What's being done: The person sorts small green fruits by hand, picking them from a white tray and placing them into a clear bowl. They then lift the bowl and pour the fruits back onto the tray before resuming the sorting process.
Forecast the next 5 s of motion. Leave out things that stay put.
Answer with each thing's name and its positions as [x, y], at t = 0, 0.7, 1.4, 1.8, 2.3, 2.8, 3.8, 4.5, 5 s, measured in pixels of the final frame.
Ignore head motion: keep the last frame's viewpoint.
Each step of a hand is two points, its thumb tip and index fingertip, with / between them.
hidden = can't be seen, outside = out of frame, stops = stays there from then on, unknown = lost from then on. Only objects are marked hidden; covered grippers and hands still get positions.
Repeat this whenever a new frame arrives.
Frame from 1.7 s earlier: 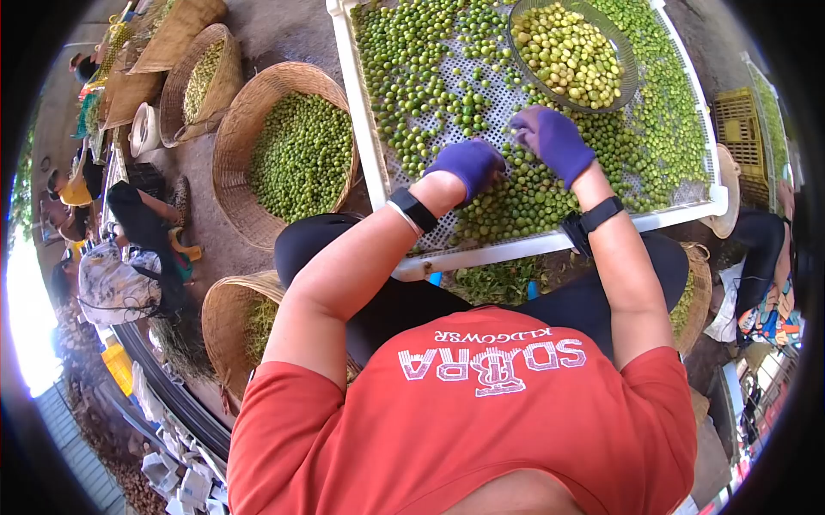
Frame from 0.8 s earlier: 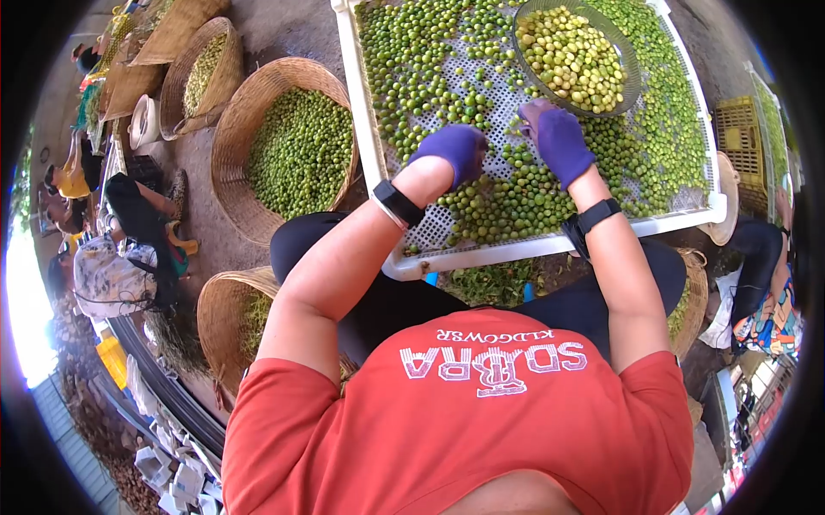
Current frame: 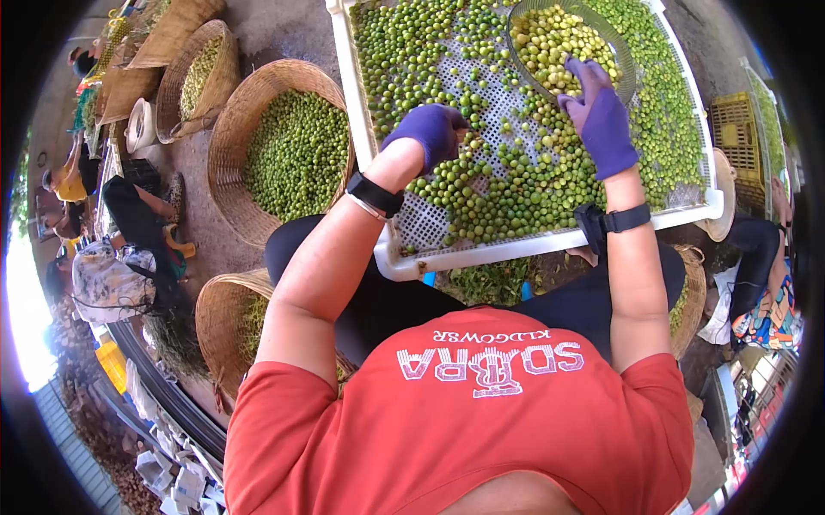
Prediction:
left hand: [457, 141]/[462, 130] [450, 155]/[459, 152] [461, 163]/[465, 158] [461, 164]/[463, 163] [496, 159]/[493, 156] [497, 146]/[490, 149] [530, 137]/[533, 134] [551, 163]/[567, 158] [535, 136]/[528, 135]
right hand: [558, 94]/[559, 79] [531, 123]/[524, 113] [536, 138]/[536, 128] [521, 122]/[524, 105] [508, 119]/[513, 107] [513, 129]/[517, 115] [598, 150]/[597, 151] [588, 155]/[589, 153] [568, 165]/[568, 156]

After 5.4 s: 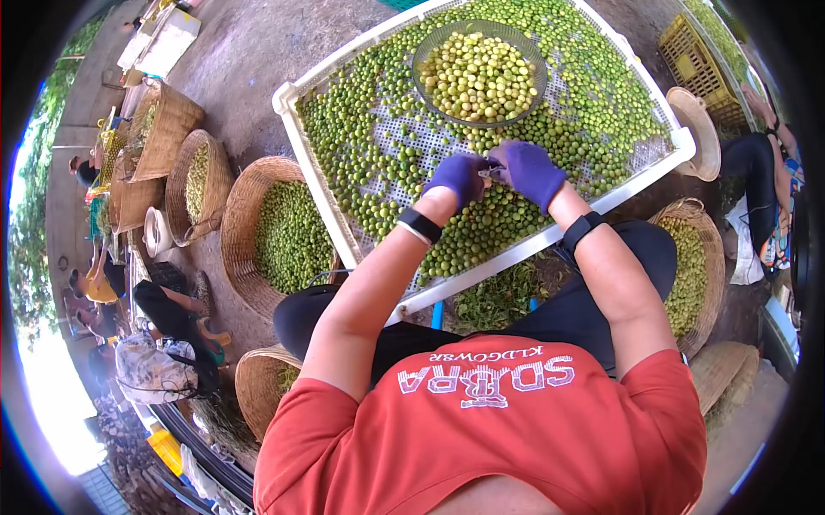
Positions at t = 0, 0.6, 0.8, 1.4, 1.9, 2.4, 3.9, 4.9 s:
left hand: [485, 181]/[487, 169] [472, 164]/[466, 166] [474, 106]/[470, 106] [476, 201]/[476, 195] [429, 176]/[428, 165] [452, 191]/[457, 182] [397, 188]/[397, 189] [412, 199]/[414, 193]
right hand: [497, 171]/[499, 165] [495, 171]/[500, 164] [488, 110]/[490, 84] [490, 151]/[491, 148] [490, 165]/[488, 154] [483, 188]/[483, 178] [492, 120]/[491, 98] [456, 145]/[455, 144]

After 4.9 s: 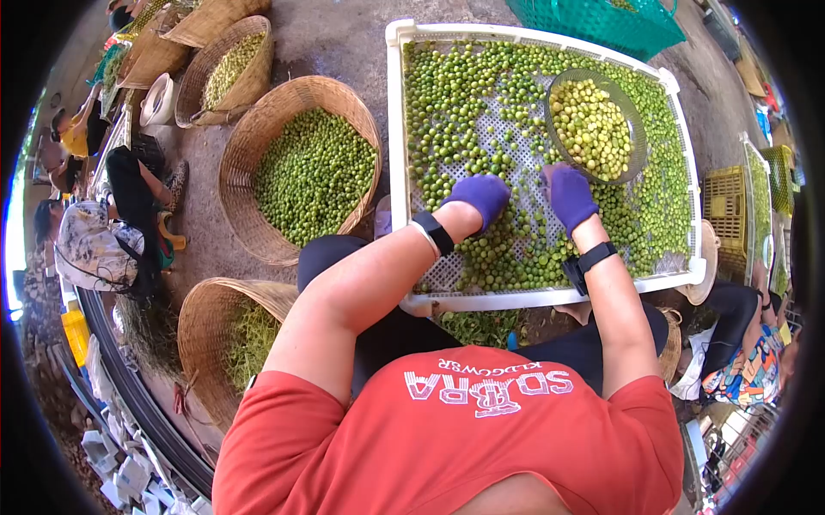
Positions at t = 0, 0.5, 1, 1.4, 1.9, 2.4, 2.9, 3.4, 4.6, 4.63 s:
left hand: [492, 203]/[493, 198] [492, 227]/[496, 215] [465, 138]/[461, 140] [476, 142]/[479, 137] [473, 163]/[480, 146] [486, 160]/[489, 148] [490, 158]/[493, 146] [489, 161]/[490, 144] [461, 135]/[460, 144] [460, 136]/[459, 143]
right hand: [551, 178]/[549, 177] [527, 134]/[527, 132] [495, 121]/[493, 116] [517, 110]/[521, 109] [528, 131]/[528, 123] [522, 123]/[521, 110] [507, 124]/[509, 111] [515, 109]/[515, 97] [475, 89]/[463, 79] [474, 90]/[463, 81]

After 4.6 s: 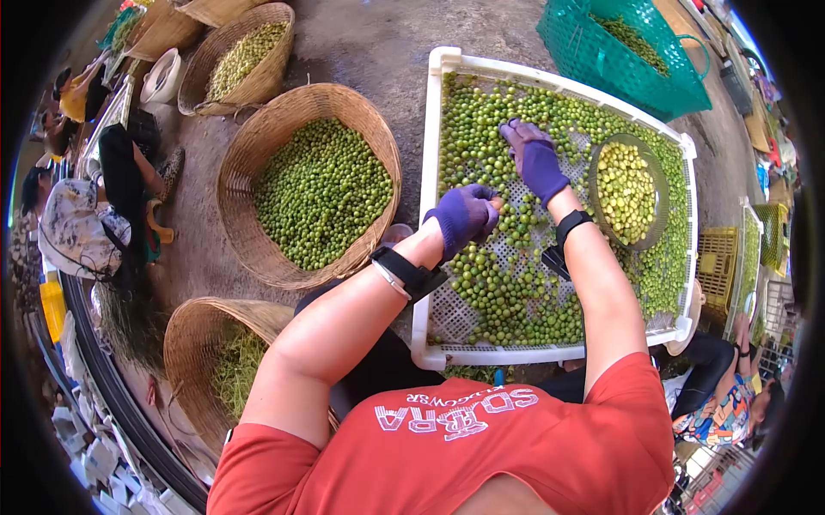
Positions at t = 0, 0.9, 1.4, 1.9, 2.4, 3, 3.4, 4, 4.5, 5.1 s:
left hand: [504, 203]/[498, 206] [479, 175]/[474, 173] [480, 186]/[476, 176] [488, 178]/[483, 172] [481, 189]/[479, 181] [490, 214]/[497, 214] [490, 215]/[493, 215] [476, 167]/[478, 165] [489, 220]/[492, 210] [486, 223]/[484, 217]
right hand: [515, 143]/[505, 131] [529, 168]/[529, 158] [525, 193]/[525, 179] [519, 216]/[511, 206] [551, 194]/[551, 185] [566, 191]/[566, 181] [548, 189]/[548, 175] [545, 157]/[545, 147] [543, 167]/[546, 162] [530, 220]/[526, 212]

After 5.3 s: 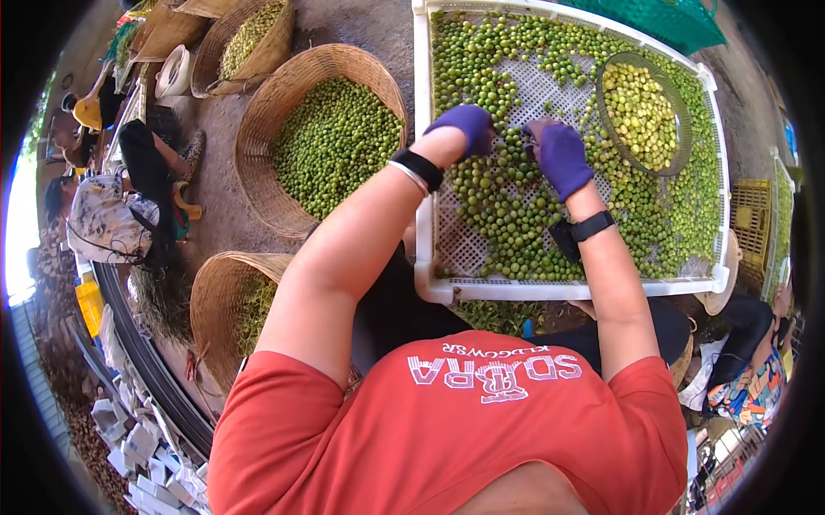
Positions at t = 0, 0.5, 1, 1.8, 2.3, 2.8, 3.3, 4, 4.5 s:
round translucent bowl of pale fruits: [643, 115] [643, 115] [643, 115] [643, 115] [643, 115] [643, 115] [643, 115] [643, 115] [627, 126]
white perforated plastic tray: [572, 143] [572, 143] [572, 143] [572, 143] [572, 143] [572, 143] [577, 139] [565, 140] [549, 141]
left hand: [482, 143]/[483, 134] [450, 119]/[451, 113] [469, 144]/[476, 140] [493, 155]/[497, 152] [529, 146]/[523, 147] [554, 187]/[546, 192] [544, 179]/[542, 180] [357, 72]/[357, 62] [256, 447]/[275, 351]
right hand: [533, 136]/[532, 131] [475, 182]/[475, 179] [606, 125]/[606, 111] [576, 145]/[575, 146] [585, 164]/[593, 155] [641, 180]/[650, 156] [592, 301]/[603, 297] [500, 262]/[508, 257] [640, 184]/[664, 168]

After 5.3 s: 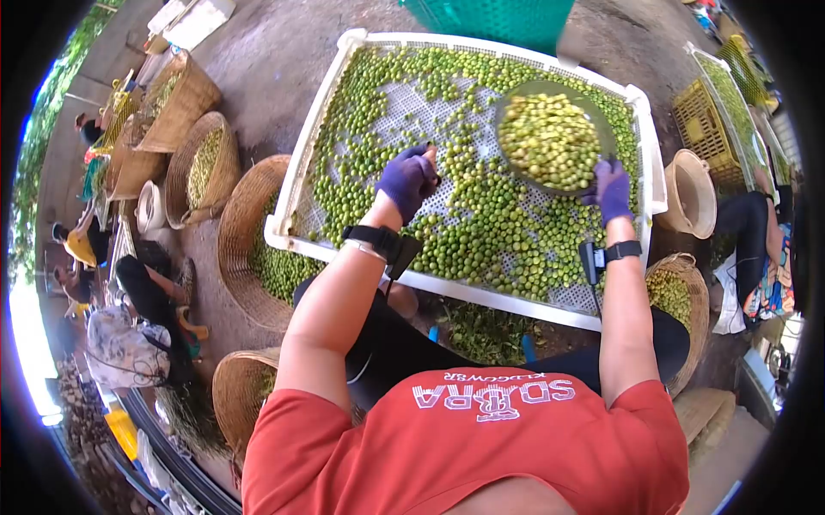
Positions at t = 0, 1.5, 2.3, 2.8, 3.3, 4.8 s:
round translucent bowl of pale fruits: [554, 138] [587, 139] stops
left hand: [438, 160]/[436, 156] [495, 251]/[497, 240] [450, 211]/[455, 197] [444, 198]/[447, 194] [456, 211]/[449, 201] [435, 158]/[440, 159]

